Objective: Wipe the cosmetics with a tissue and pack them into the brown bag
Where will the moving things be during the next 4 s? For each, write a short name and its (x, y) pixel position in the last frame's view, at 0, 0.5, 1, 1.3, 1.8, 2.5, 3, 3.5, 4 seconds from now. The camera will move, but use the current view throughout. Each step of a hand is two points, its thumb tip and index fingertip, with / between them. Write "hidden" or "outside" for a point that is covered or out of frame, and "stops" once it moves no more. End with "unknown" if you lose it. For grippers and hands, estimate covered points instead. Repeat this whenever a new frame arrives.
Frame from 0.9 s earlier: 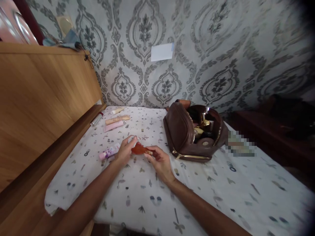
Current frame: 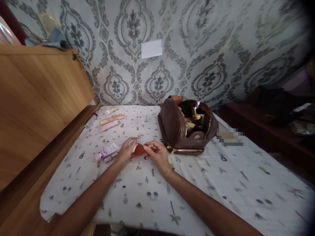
orange bottle with gold cap: (141, 149) (149, 147) (142, 144) (151, 143) (142, 152) (144, 158) (142, 153) (143, 150) (145, 147)
white tissue: (133, 145) (140, 146) (132, 142) (142, 147) (135, 145) (141, 147) (140, 143) (144, 149) (139, 149)
left hand: (138, 139)/(138, 139) (146, 151)/(146, 140) (138, 139)/(140, 142) (147, 150)/(147, 141) (142, 143)/(146, 147) (146, 148)/(144, 148) (144, 145)/(142, 137) (146, 150)/(145, 142) (142, 143)/(144, 143)
right hand: (143, 146)/(145, 146) (149, 142)/(150, 146) (145, 146)/(145, 142) (147, 144)/(150, 145) (149, 142)/(146, 142) (147, 145)/(148, 147) (143, 149)/(142, 144) (145, 153)/(144, 155) (143, 149)/(144, 147)

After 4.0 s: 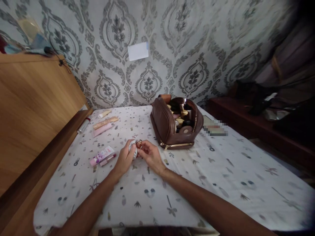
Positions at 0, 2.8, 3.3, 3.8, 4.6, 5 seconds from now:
orange bottle with gold cap: (138, 146) (180, 108) (180, 107) (178, 107) (177, 104) (175, 110)
white tissue: (133, 149) hidden hidden (173, 120) (170, 126) (169, 126)
right hand: (137, 149)/(138, 147) (182, 110)/(181, 112) (178, 108)/(179, 108) (176, 105)/(172, 105) (176, 104)/(174, 102) (173, 111)/(175, 110)

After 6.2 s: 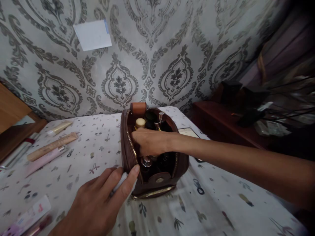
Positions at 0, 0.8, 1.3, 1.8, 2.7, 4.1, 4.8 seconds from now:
white tissue: (120, 183) (107, 201) (102, 210) (103, 206) (101, 205) (100, 202) (99, 204)
right hand: (142, 152)/(138, 153) (145, 150)/(142, 152) (143, 148)/(144, 153) (144, 149)/(138, 151) unknown

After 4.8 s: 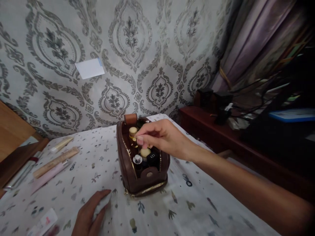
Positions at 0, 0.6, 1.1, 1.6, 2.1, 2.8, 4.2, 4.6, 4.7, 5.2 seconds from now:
white tissue: (102, 205) (94, 213) (77, 221) (75, 216) (88, 218) (90, 217) hidden hidden hidden (89, 219)
small cream tube: (62, 145) (62, 145) (62, 145) (62, 145) (62, 145) (62, 145) (55, 147) (50, 159) (47, 159) (51, 158)
pale pink tube with silver cap: (50, 176) (50, 176) (50, 176) (50, 176) (50, 176) (50, 176) (50, 176) (50, 176) (50, 176) (44, 180)
left hand: (105, 206)/(109, 192) (100, 207)/(101, 216) (81, 214)/(90, 219) (78, 211)/(78, 223) (89, 219)/(93, 213) (90, 219)/(92, 212) unknown
right hand: (137, 139)/(138, 145) outside outside/(83, 227) (75, 224)/(90, 204) (57, 175)/(55, 169) (60, 164)/(55, 165) (55, 151)/(51, 149) (50, 159)/(47, 158) (49, 163)/(45, 161) (38, 177)/(34, 179)

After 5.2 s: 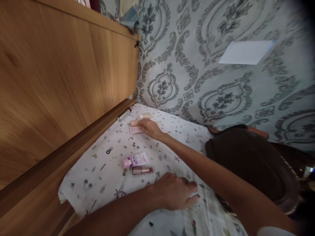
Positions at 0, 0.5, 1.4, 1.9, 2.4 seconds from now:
white tissue: (193, 195) (192, 193) (184, 178) (179, 169) (187, 176)
mauve lipstick: (142, 170) (142, 170) (145, 161) (197, 164) (189, 175)
pale pink tube with silver cap: (139, 130) (140, 131) (146, 140) stops
right hand: (142, 126)/(137, 125) (146, 134)/(139, 127) (149, 170)/(150, 168) (199, 177)/(201, 174) (192, 186)/(192, 180)

